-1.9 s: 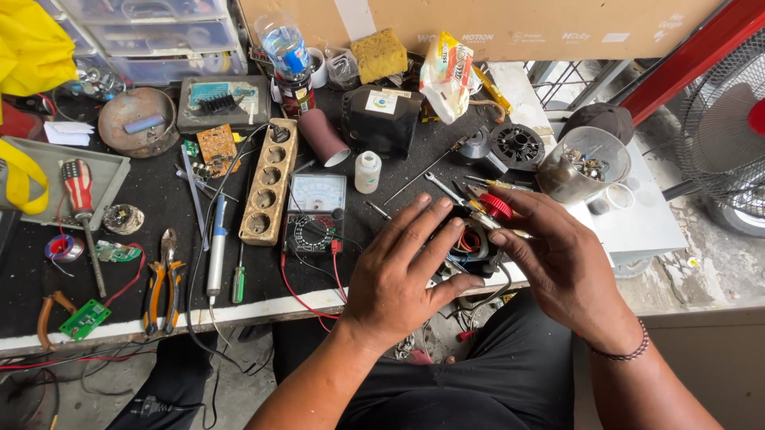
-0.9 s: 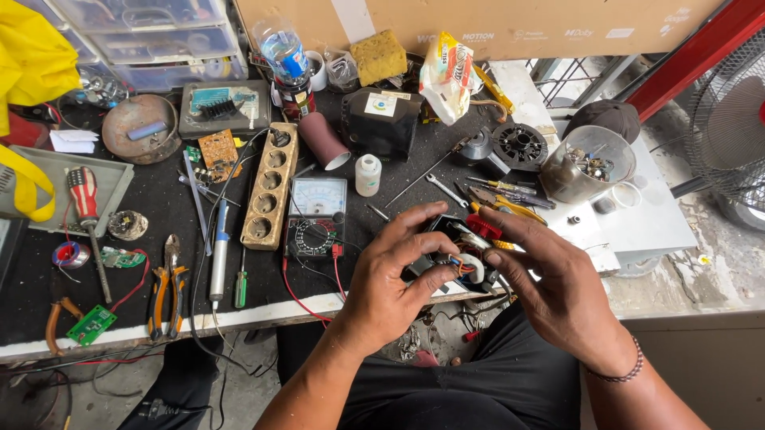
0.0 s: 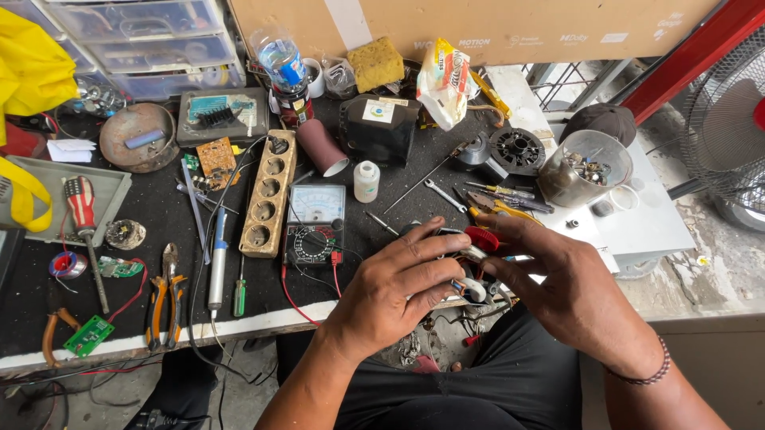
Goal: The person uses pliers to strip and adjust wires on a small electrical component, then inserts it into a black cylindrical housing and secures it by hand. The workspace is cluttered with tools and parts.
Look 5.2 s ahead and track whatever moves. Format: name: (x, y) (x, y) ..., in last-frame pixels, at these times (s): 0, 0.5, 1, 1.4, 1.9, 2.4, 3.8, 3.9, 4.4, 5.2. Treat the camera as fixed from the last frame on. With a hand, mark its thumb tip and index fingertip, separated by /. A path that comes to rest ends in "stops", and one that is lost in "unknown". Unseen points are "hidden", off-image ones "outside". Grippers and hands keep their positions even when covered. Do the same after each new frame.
left hand: (455, 285)/(464, 271) (449, 284)/(455, 272) (453, 285)/(458, 275) (449, 285)/(455, 274) (453, 286)/(459, 271) (451, 285)/(456, 270) (441, 265)/(448, 210) (452, 266)/(449, 212) (477, 267)/(453, 217) (462, 265)/(467, 226)
right hand: (488, 268)/(477, 226) (508, 261)/(478, 222) (500, 255)/(475, 227) (501, 259)/(477, 234) (493, 269)/(474, 235) (476, 261)/(461, 225) (477, 251)/(465, 220) stops

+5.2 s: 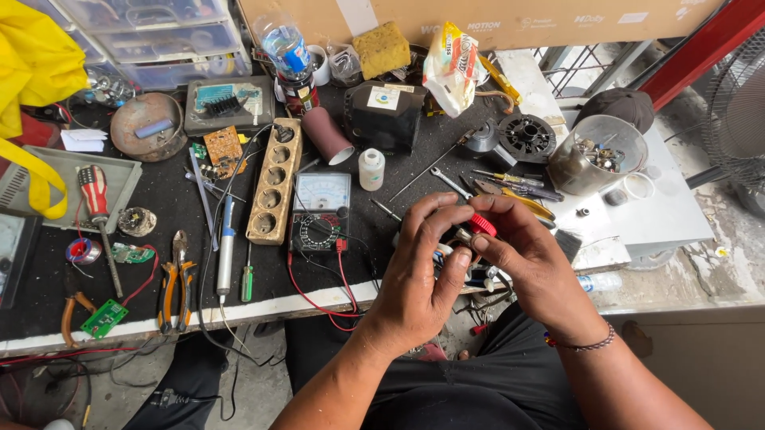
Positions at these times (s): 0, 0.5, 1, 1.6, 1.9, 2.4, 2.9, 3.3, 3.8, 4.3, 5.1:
black fan motor assembly with red knob and wires: (466, 248) (466, 253) (468, 253) (467, 251) (465, 250) (464, 249) (464, 248) (467, 246) (469, 250) (461, 248) (437, 237)
left hand: (462, 251)/(468, 212) (462, 257)/(467, 231) (460, 254)/(469, 231) (458, 253)/(468, 229) (457, 252)/(467, 228) (458, 251)/(466, 227) (457, 250)/(465, 226) (458, 251)/(466, 226) (462, 253)/(469, 226) (462, 254)/(437, 194) (459, 265)/(429, 192)
right hand: (478, 239)/(473, 208) (492, 242)/(483, 207) (488, 303)/(488, 289) (485, 304)/(483, 295) (487, 296)/(486, 283) (480, 304)/(489, 281) (485, 296)/(480, 282) (484, 295)/(486, 284) (468, 316)/(475, 290) (484, 327)/(477, 288) (436, 266)/(436, 253)

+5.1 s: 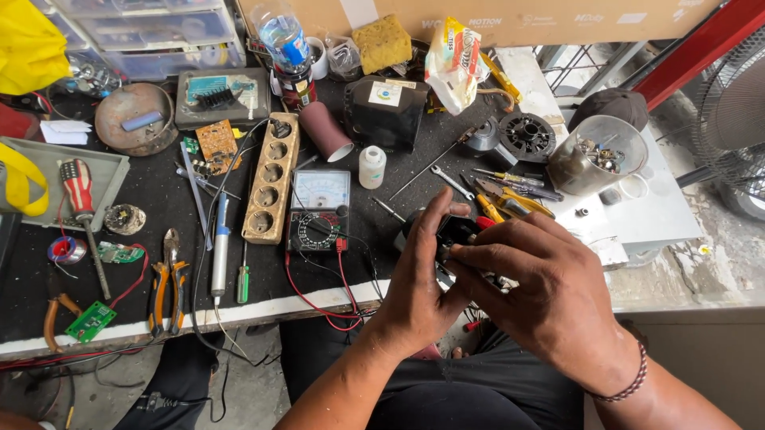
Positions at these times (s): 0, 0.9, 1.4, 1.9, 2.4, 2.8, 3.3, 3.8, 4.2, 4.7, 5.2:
black fan motor assembly with red knob and wires: (452, 241) (455, 246) (464, 238) (467, 240) (470, 245) (471, 243) (485, 239) (485, 239) (484, 242) (484, 237) (476, 246)
black cylindrical housing with rounded head: (485, 141) (485, 141) (485, 141) (485, 141) (485, 141) (485, 141) (498, 139) (493, 138) (531, 138) (634, 145) (599, 220)
left hand: (472, 269)/(444, 194) (486, 283)/(453, 206) (448, 262)/(456, 252) (445, 257)/(463, 253) (450, 256)/(463, 241) (450, 262)/(464, 244) (456, 260)/(471, 242) (454, 258)/(472, 240) (454, 260)/(472, 242) (457, 254)/(476, 231) (456, 256)/(476, 232)
right hand: (451, 272)/(451, 258) (477, 290)/(468, 260) (472, 284)/(468, 257) (473, 286)/(468, 256) (477, 284)/(473, 256) (484, 289)/(477, 259) (508, 156)/(517, 143) (501, 158)/(511, 145) (548, 151)/(559, 128) (691, 114)/(700, 117) (655, 173)/(697, 152)

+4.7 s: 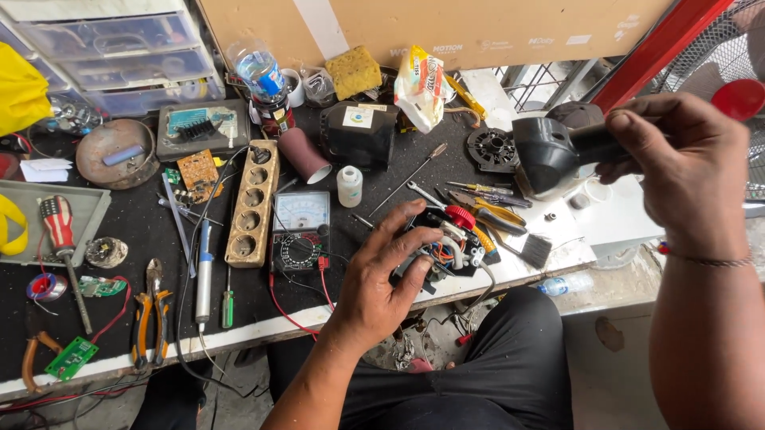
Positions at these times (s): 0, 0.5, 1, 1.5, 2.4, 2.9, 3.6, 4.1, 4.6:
black fan motor assembly with red knob and wires: (445, 239) (438, 247) (404, 248) (399, 253) (404, 253) (401, 251) (407, 245) (406, 238) (411, 231)
black cylindrical housing with rounded head: (568, 149) (536, 212) (474, 238) (460, 235) (465, 237) (465, 236) (462, 223) (458, 220) (451, 199)
left hand: (422, 256)/(437, 234) (421, 258)/(436, 234) (420, 258)/(396, 198) (422, 257)/(408, 203) (431, 263)/(411, 201) (431, 263)/(410, 199) (436, 253)/(418, 188) (435, 247)/(416, 185) (434, 230)/(413, 170)
right hand: (614, 120)/(623, 122) (580, 171)/(612, 151) (469, 232)/(508, 206) (457, 234)/(496, 224) (468, 270)/(495, 206) (472, 268)/(497, 203) (462, 263)/(499, 161) (474, 247)/(493, 174) (463, 219)/(483, 144)

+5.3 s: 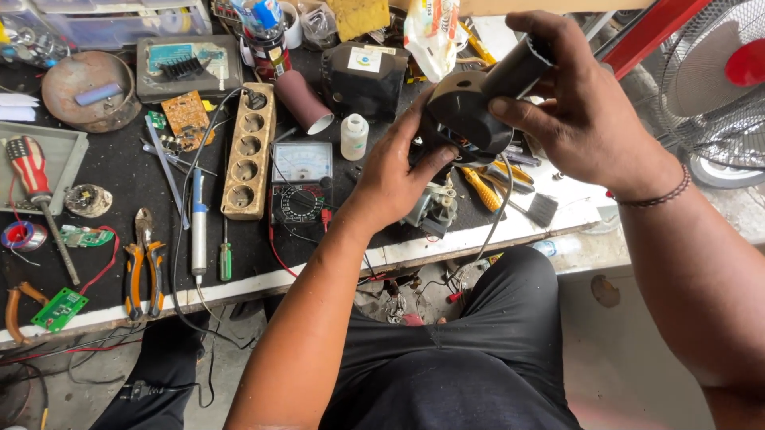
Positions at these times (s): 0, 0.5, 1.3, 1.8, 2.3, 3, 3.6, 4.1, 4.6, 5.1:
black fan motor assembly with red knob and wires: (440, 177) (442, 167) (455, 158) (455, 157) (453, 155) (453, 156) (448, 162) (443, 172) (433, 177) (431, 177)
black cylindrical housing with rounded head: (484, 98) (484, 87) (513, 84) (507, 83) (512, 79) (514, 80) (493, 97) (484, 106) (479, 119) (479, 120)
left hand: (452, 148)/(432, 86) (453, 141)/(436, 84) (450, 160)/(430, 101) (450, 156)/(431, 97) (450, 159)/(433, 107) (452, 155)/(447, 118) (450, 154)/(445, 126) (445, 163)/(441, 132) (446, 165)/(412, 118) (445, 161)/(424, 104)
right hand: (500, 108)/(514, 29) (495, 91)/(498, 28) (529, 95)/(540, 7) (518, 100)/(537, 7) (524, 94)/(551, 1) (529, 93)/(555, 1) (507, 107)/(524, 25) (496, 118)/(506, 36) (494, 128)/(504, 51) (496, 134)/(509, 50)

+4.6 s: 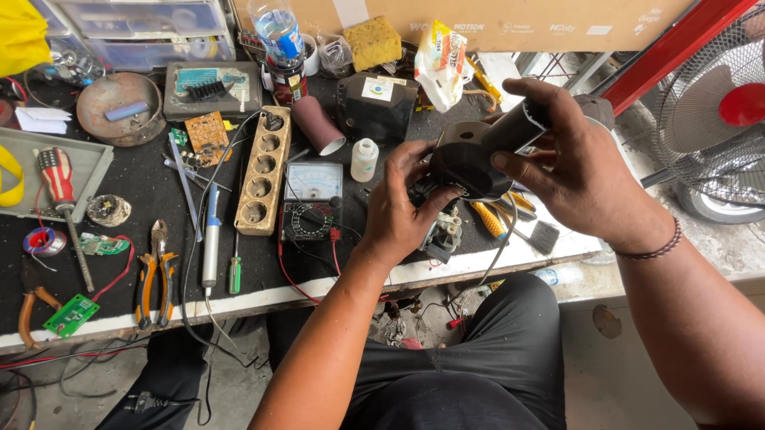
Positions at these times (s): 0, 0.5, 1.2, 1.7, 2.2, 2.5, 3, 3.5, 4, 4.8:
black fan motor assembly with red knob and wires: (442, 201) (440, 201) (444, 201) (439, 184) (442, 168) (441, 165) (442, 163) (444, 163) stops
black cylindrical housing with rounded head: (486, 149) (487, 151) (493, 149) (493, 135) (502, 121) (530, 118) (540, 124) (538, 122) (559, 112) (539, 114)
left hand: (455, 190)/(424, 146) (453, 187)/(436, 134) (453, 186)/(437, 135) (451, 178)/(434, 127) (453, 173)/(424, 121) (451, 173)/(422, 124) (457, 174)/(423, 123) (451, 174)/(426, 127) (449, 177)/(442, 133) (443, 185)/(440, 158)
right hand: (501, 158)/(510, 91) (502, 164)/(515, 91) (508, 164)/(525, 89) (512, 144)/(519, 80) (515, 122)/(522, 65) (545, 118)/(534, 94) (553, 123)/(543, 96) (551, 119)/(543, 96) (576, 111)/(567, 92) (556, 117)/(563, 67)

